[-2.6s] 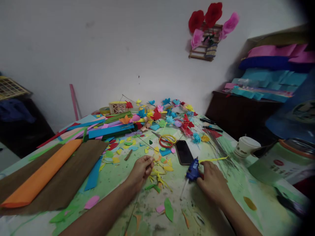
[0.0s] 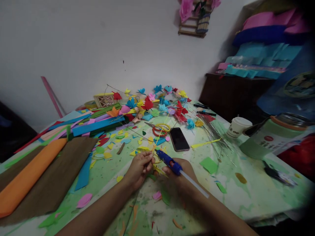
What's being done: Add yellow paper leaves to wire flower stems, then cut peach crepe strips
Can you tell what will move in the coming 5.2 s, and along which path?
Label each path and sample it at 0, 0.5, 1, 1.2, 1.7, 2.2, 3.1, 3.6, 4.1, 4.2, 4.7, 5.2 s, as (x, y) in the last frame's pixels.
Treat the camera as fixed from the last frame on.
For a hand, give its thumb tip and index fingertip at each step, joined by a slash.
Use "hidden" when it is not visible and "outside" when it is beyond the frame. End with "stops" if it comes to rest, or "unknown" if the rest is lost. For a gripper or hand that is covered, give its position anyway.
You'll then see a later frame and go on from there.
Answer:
blue hot glue gun: (169, 162) (177, 159) (190, 172) stops
black smartphone: (179, 139) (179, 139) (179, 139) (178, 139) (179, 133) (183, 133) stops
wire stem wrapped in yellow paper: (152, 153) (147, 152) (144, 149) (143, 148) (135, 145) (128, 142) (136, 143) (144, 146) stops
left hand: (155, 154)/(153, 157) (151, 153)/(149, 154) (146, 150)/(144, 150) (146, 149)/(143, 150) (138, 145)/(136, 145) (131, 140)/(128, 141) (138, 142)/(136, 143) (147, 147)/(145, 147) stops
right hand: (163, 168)/(173, 174) (174, 165)/(182, 167) (194, 157)/(196, 149) (176, 141)/(186, 138) (176, 136)/(181, 133) (149, 152)/(152, 147) (152, 146)/(151, 145) (157, 141)/(159, 146) (156, 143)/(156, 148) (155, 143)/(156, 148) (156, 144)/(156, 148) (164, 139)/(164, 139)

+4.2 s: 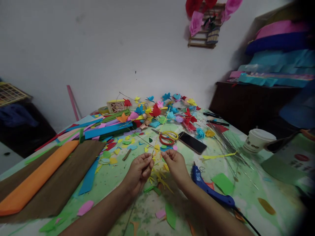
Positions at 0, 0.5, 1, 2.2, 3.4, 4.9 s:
left hand: (154, 157)/(152, 157) (153, 157)/(152, 155) (153, 157)/(151, 155) (153, 158)/(152, 156) (157, 161)/(156, 159) (156, 160)/(158, 154)
right hand: (162, 152)/(163, 158) (163, 153)/(163, 157) (172, 149)/(172, 148) (164, 158)/(161, 160) (160, 156)/(159, 156) (158, 158)/(161, 165)

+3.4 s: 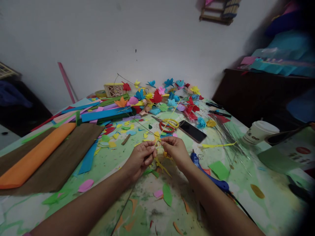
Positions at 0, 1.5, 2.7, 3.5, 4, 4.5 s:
wire stem wrapped in yellow paper: (155, 146) (153, 143) (155, 139) (151, 141) (158, 146) (163, 150)
left hand: (157, 147)/(156, 144) (156, 145)/(157, 140) (153, 145)/(156, 140) (152, 145)/(154, 139) (155, 149)/(157, 144) (160, 156)/(165, 151)
right hand: (160, 142)/(159, 142) (158, 144)/(161, 151) (177, 116)/(165, 117) (192, 115)/(188, 114) (171, 140)/(170, 134) (164, 146)/(158, 145)

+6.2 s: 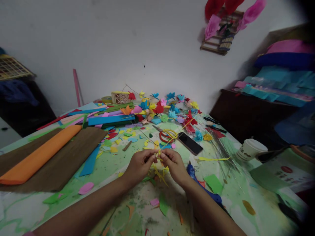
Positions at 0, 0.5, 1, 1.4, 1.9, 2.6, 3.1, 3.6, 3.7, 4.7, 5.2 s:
wire stem wrapped in yellow paper: (158, 153) (139, 109) (110, 95) (149, 112) (160, 127) (168, 129) (166, 127) stops
left hand: (156, 157)/(159, 153) (141, 111)/(142, 108) (113, 97)/(111, 93) (148, 114)/(148, 112) (162, 128)/(161, 119) (169, 127)/(171, 135) (169, 130)/(167, 138) (167, 131)/(166, 138) (170, 129)/(171, 138) (164, 133)/(163, 138) (170, 128)/(170, 134)
right hand: (160, 154)/(159, 160) (176, 137)/(179, 146) (222, 120)/(217, 127) (187, 111)/(182, 112) (164, 123)/(161, 132) (174, 118)/(171, 124) (170, 119)/(164, 122) (168, 120)/(166, 127) (171, 120)/(167, 123) (166, 121)/(164, 126) (169, 120)/(165, 122)

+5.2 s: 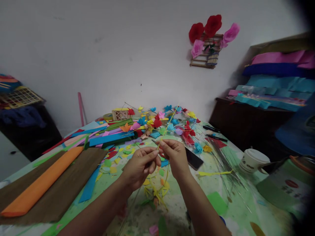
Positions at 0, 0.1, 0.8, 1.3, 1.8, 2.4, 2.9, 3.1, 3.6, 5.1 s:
wire stem wrapped in yellow paper: (157, 149) (156, 148) (156, 147) (171, 142) (159, 148) (150, 151) (150, 152) (150, 152) (150, 152) (155, 150)
left hand: (161, 151)/(161, 155) (159, 149)/(161, 153) (156, 153)/(158, 151) (154, 151)/(158, 146) (156, 145)/(160, 144) (153, 145)/(151, 147) (153, 145)/(147, 149) (153, 144)/(150, 147) (151, 145)/(149, 147) (150, 140)/(146, 143)
right hand: (160, 142)/(157, 143) (160, 142)/(157, 143) (157, 143)/(157, 144) (170, 139)/(172, 143) (160, 147)/(162, 150) (151, 149)/(150, 153) (148, 152)/(150, 157) (148, 151)/(149, 156) (146, 149)/(148, 155) (154, 146)/(153, 150)

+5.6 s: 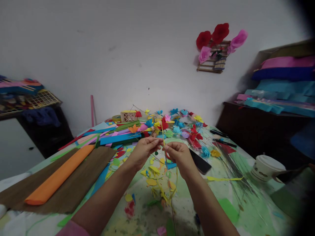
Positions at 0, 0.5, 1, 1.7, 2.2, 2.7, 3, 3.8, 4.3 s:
wire stem wrapped in yellow paper: (164, 149) (166, 149) (166, 149) (166, 148) (165, 149) (165, 149) (163, 149) (158, 149) (159, 150)
left hand: (162, 140)/(163, 141) (164, 143)/(164, 143) (160, 139)/(155, 145) (160, 142)/(158, 135) (160, 140)/(157, 135) (159, 137)/(157, 137) (164, 142)/(166, 143) (162, 141)/(157, 147) (160, 139)/(157, 147)
right hand: (163, 146)/(163, 151) (164, 144)/(162, 149) (165, 145)/(165, 150) (165, 145)/(165, 150) (164, 146)/(165, 150) (163, 146)/(163, 151) (161, 147)/(163, 153) (157, 149)/(158, 155) (159, 148)/(159, 155)

